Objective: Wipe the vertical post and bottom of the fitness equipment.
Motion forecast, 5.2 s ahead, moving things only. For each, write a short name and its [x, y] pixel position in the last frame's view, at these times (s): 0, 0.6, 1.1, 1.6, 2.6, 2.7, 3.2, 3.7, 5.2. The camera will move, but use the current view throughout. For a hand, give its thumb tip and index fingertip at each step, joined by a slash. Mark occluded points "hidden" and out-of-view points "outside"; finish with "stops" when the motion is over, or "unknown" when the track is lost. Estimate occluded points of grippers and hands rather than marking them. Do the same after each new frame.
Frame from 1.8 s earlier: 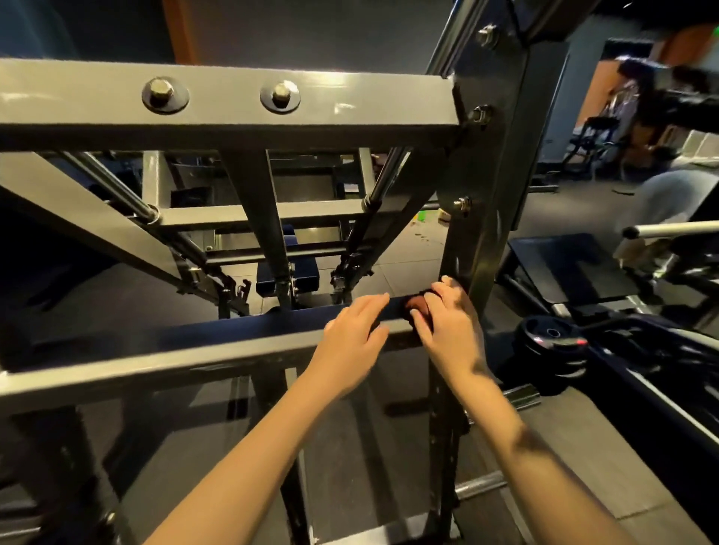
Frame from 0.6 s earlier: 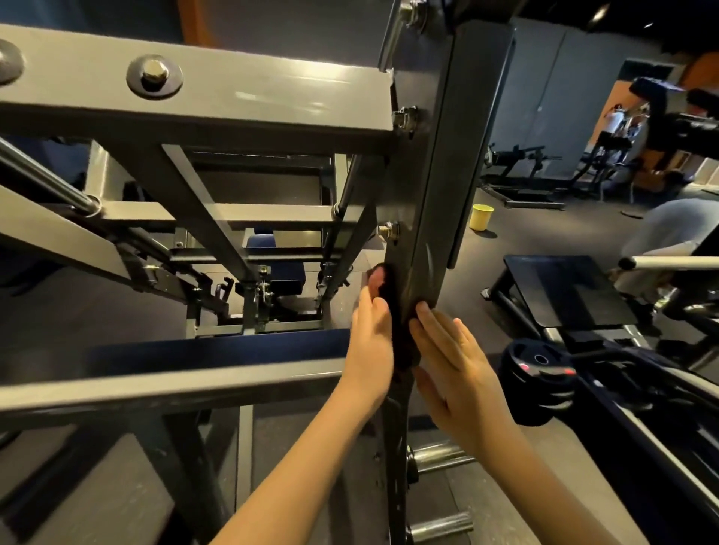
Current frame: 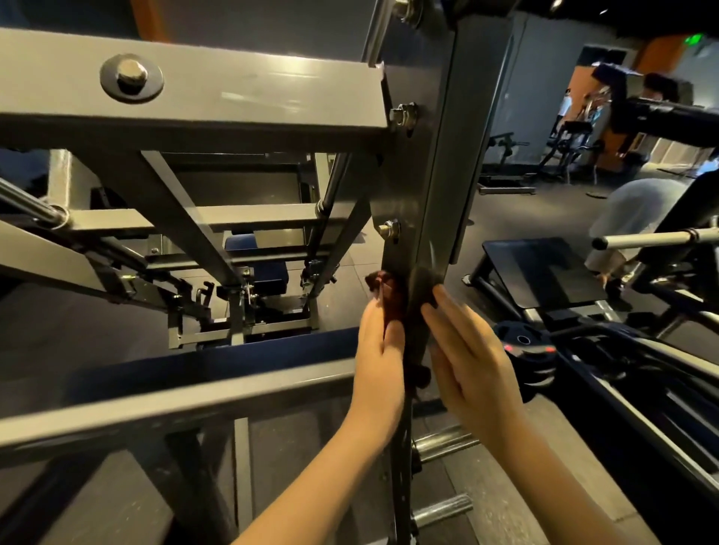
reddish-brown cleaning cloth: [388, 292] [388, 262] [389, 267] [383, 285] [370, 308] [328, 260] [294, 69] [270, 72] [275, 67]
left hand: [398, 316]/[400, 284] [396, 281]/[404, 253] [400, 291]/[412, 270] [398, 300]/[400, 272] [360, 304]/[369, 274] [321, 261]/[326, 219] [301, 109]/[291, 80] [259, 105]/[258, 61] [157, 69]/[165, 20]
right hand: [431, 340]/[426, 302] [426, 333]/[427, 291] [434, 340]/[428, 296] [431, 338]/[427, 295] [431, 327]/[420, 290] [420, 316]/[412, 279] [325, 155]/[328, 65] [329, 172]/[331, 82] [265, 84]/[281, 72]

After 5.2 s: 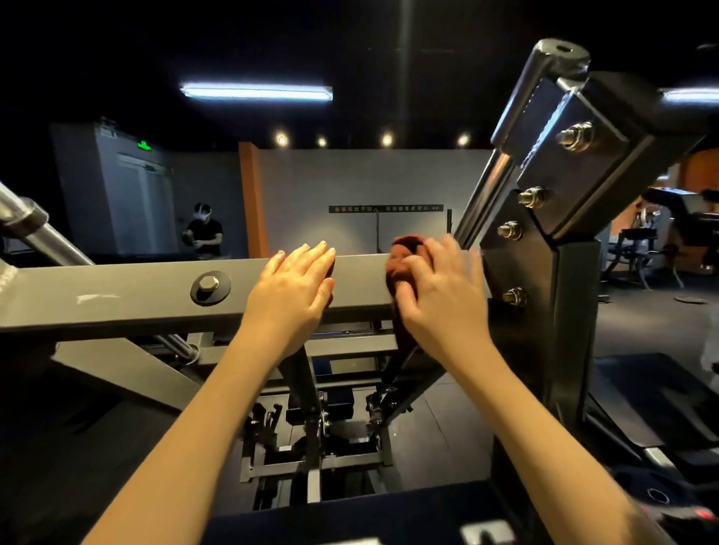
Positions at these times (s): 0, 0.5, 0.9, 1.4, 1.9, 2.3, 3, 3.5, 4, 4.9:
reddish-brown cleaning cloth: [404, 264] [428, 254] [428, 260] [384, 263] [349, 267] [352, 273] [372, 282] [182, 284] [168, 283] [90, 270]
left hand: [331, 276]/[331, 241] [332, 277]/[333, 241] [331, 273]/[331, 236] [332, 271]/[330, 235] [330, 268]/[329, 235] [331, 264]/[335, 230] [361, 302]/[354, 270] [172, 281]/[148, 243] [171, 281]/[163, 263] [92, 265]/[79, 240]
right hand: [401, 279]/[405, 264] [423, 268]/[429, 257] [420, 270]/[425, 261] [375, 264]/[385, 242] [345, 284]/[347, 254] [334, 281]/[356, 232] [366, 316]/[383, 250] [249, 289]/[258, 251] [201, 294]/[218, 259] [207, 300]/[217, 266]

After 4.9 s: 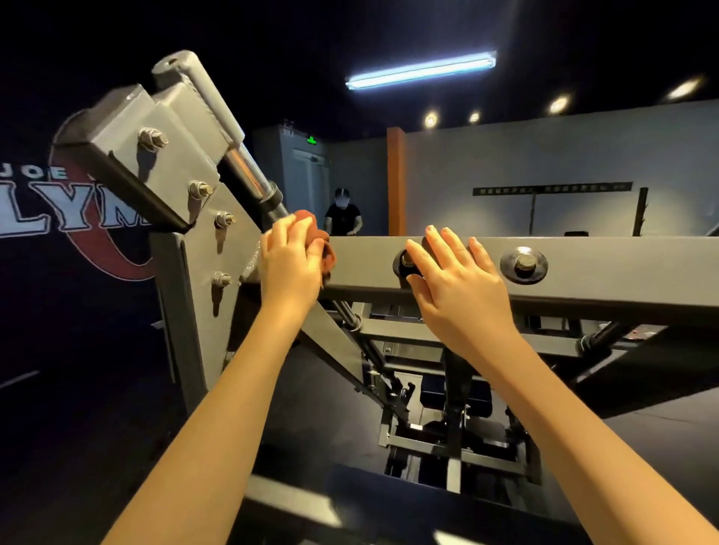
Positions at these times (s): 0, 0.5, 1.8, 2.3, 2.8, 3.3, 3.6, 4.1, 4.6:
reddish-brown cleaning cloth: [313, 240] [325, 265] [356, 240] [364, 242] [361, 256] [312, 246] [312, 252] [318, 235] [390, 261]
left hand: [316, 236]/[307, 215] [323, 267]/[318, 240] [372, 251]/[358, 221] [371, 231]/[361, 213] [367, 260]/[358, 237] [313, 258]/[307, 228] [313, 266]/[307, 230] [323, 243]/[312, 213] [391, 276]/[396, 240]

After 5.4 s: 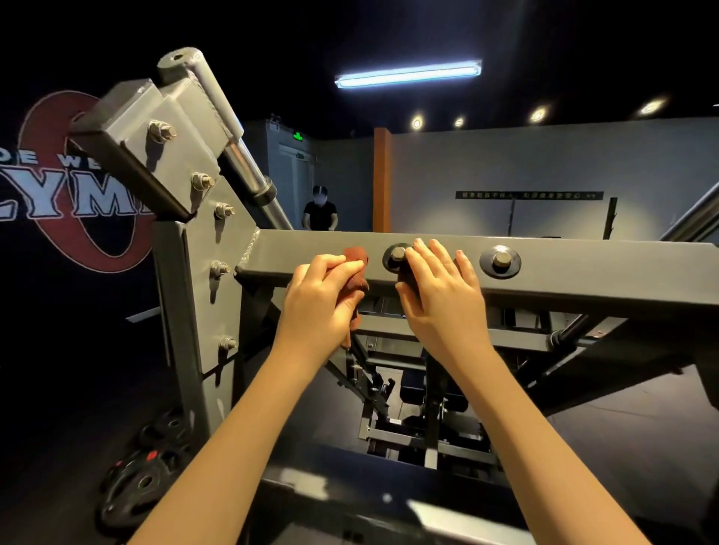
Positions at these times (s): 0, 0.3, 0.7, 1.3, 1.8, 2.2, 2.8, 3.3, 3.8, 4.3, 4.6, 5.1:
reddish-brown cleaning cloth: [355, 278] [327, 422] [276, 438] [314, 483] [308, 484] [277, 473] [222, 404] [214, 409] [208, 418] [208, 427] [199, 448] [217, 441]
left hand: [355, 294]/[356, 262] [329, 428]/[335, 399] [279, 446]/[280, 423] [313, 474]/[313, 448] [296, 474]/[299, 432] [192, 442]/[170, 398] [170, 412]/[187, 384] [172, 400]/[186, 387] [171, 400]/[180, 384] [169, 406]/[188, 384] stops
right hand: [403, 281]/[409, 254] [369, 433]/[359, 429] outside/[343, 499] [341, 536]/[341, 470] [321, 495]/[323, 441] [268, 475]/[281, 437] [226, 402]/[239, 373] [220, 385]/[222, 376] [214, 393]/[222, 374] [217, 402]/[222, 390] [210, 424]/[212, 413] [225, 406]/[228, 402]

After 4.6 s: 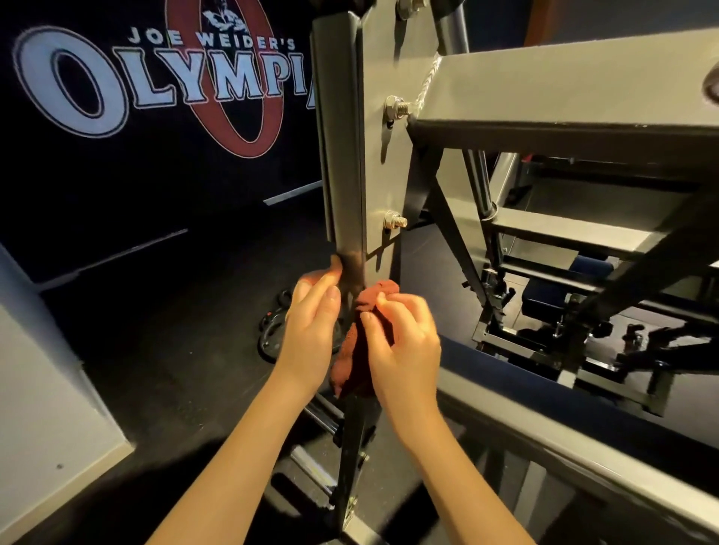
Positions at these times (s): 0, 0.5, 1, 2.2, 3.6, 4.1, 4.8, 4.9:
reddish-brown cleaning cloth: [359, 331] [376, 327] [380, 333] [384, 313] [380, 302] [373, 319] [354, 282] [353, 277]
left hand: [333, 285]/[346, 265] [335, 283]/[347, 264] [339, 282]/[352, 272] [340, 281]/[353, 267] [336, 280]/[347, 264] [325, 275]/[347, 262] [319, 266]/[339, 267] [318, 265]/[336, 264]
right hand: [370, 309]/[372, 298] [384, 293]/[386, 289] [384, 304]/[386, 299] [382, 285]/[388, 273] [389, 274]/[394, 258] [372, 299]/[373, 289] [351, 265]/[361, 249] [355, 261]/[364, 235]

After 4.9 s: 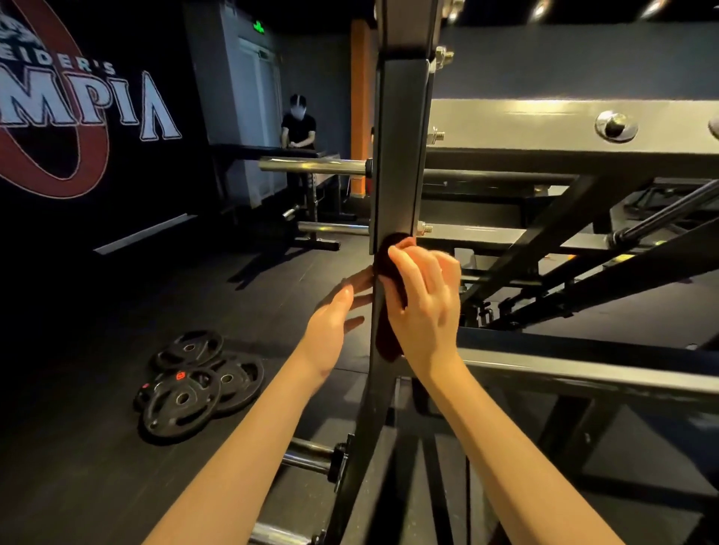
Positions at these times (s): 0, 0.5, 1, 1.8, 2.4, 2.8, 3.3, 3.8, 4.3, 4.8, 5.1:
reddish-brown cleaning cloth: [391, 287] [385, 310] [380, 333] [379, 332] [381, 338] [381, 344] [390, 327] [438, 334] [440, 353] [447, 359] [458, 361]
left hand: [352, 282]/[376, 277] [350, 285]/[377, 279] [349, 289]/[378, 283] [348, 290]/[379, 282] [350, 292]/[378, 283] [349, 293]/[377, 283] [352, 293]/[378, 283] [380, 320]/[390, 307] [393, 365]/[417, 331] [388, 362]/[412, 326] [387, 362]/[415, 327]
right hand: [389, 272]/[397, 246] [385, 309]/[386, 290] [379, 343]/[382, 327] [379, 344]/[382, 327] [380, 320]/[383, 311] [379, 331]/[381, 320] [391, 312]/[393, 297] [433, 339]/[444, 321] [424, 377]/[434, 345] [441, 381]/[451, 345] [440, 376]/[462, 342]

